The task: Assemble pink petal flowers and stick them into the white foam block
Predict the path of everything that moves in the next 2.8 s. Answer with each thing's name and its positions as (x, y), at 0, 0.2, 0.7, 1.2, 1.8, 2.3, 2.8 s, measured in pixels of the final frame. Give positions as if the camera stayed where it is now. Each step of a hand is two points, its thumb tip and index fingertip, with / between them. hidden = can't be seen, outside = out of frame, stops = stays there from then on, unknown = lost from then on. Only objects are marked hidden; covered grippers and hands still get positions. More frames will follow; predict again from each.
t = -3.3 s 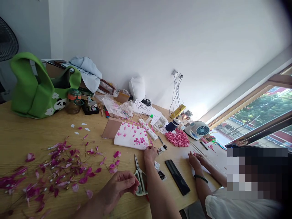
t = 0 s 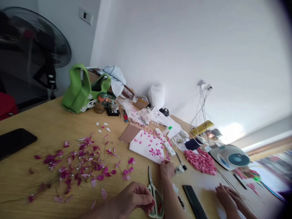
left hand: (154, 197)/(154, 205) (154, 196)/(153, 203) (152, 196)/(154, 202) (153, 198)/(154, 203) (155, 201)/(157, 209) (157, 202)/(156, 210) (157, 204)/(155, 210)

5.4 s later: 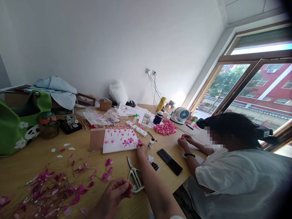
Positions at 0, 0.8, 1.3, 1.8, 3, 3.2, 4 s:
small pink petal flower on a wire stem: (140, 142) (141, 142) (141, 141) (141, 141) (146, 138) (144, 140) (133, 166)
left hand: (131, 182)/(133, 189) (131, 183)/(133, 189) (130, 182)/(132, 187) (127, 166)/(127, 157) (126, 158)/(125, 153) (123, 152)/(127, 147) (119, 174)/(122, 179)
right hand: (139, 141)/(140, 140) (139, 142)/(140, 141) (141, 140)/(142, 139) (139, 141)/(141, 140) (142, 136)/(142, 137) (139, 138)/(140, 140) (125, 174)/(124, 175)

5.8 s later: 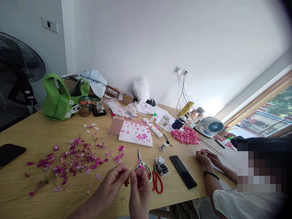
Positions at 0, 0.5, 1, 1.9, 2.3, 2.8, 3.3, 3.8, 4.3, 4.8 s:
small pink petal flower on a wire stem: (141, 166) (138, 164) (136, 164) (132, 164) (134, 167) (132, 165) (134, 166) (138, 166) (135, 156) (149, 158)
left hand: (130, 170)/(128, 180) (128, 169)/(126, 179) (128, 171)/(125, 182) (125, 169)/(123, 176) (128, 172)/(128, 175) (127, 171)/(124, 175) (126, 171)/(124, 178) (129, 170)/(127, 177) (129, 163)/(126, 169) (142, 161)/(139, 168)
right hand: (133, 172)/(131, 179) (131, 171)/(128, 178) (128, 171)/(126, 178) (127, 173)/(125, 174) (129, 173)/(126, 177) (128, 173)/(128, 170) (127, 172)/(126, 179) (130, 172)/(129, 177) (131, 169)/(130, 170) (142, 162)/(141, 168)

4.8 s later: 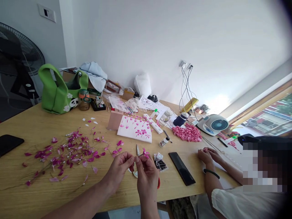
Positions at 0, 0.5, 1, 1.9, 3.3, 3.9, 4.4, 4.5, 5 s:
small pink petal flower on a wire stem: (145, 153) (159, 145) (160, 145) (159, 147) (154, 134) stops
left hand: (138, 157)/(135, 164) (146, 147)/(148, 153) (153, 149)/(150, 152) (152, 151)/(149, 155) (149, 152)/(150, 147) stops
right hand: (138, 157)/(136, 164) (152, 150)/(151, 156) (153, 149)/(153, 156) (151, 153)/(150, 155) (150, 138)/(151, 137) (152, 137)/(151, 135) stops

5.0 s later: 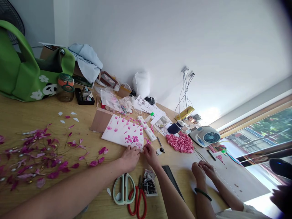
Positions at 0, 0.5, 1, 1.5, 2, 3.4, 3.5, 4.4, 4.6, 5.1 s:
right hand: (145, 145)/(144, 143) (141, 147)/(141, 147) (141, 147)/(142, 147) (141, 147)/(142, 149) (141, 146)/(142, 149) (142, 147)/(143, 149) (143, 148)/(143, 149) (197, 173)/(196, 174) (170, 182)/(169, 174) outside

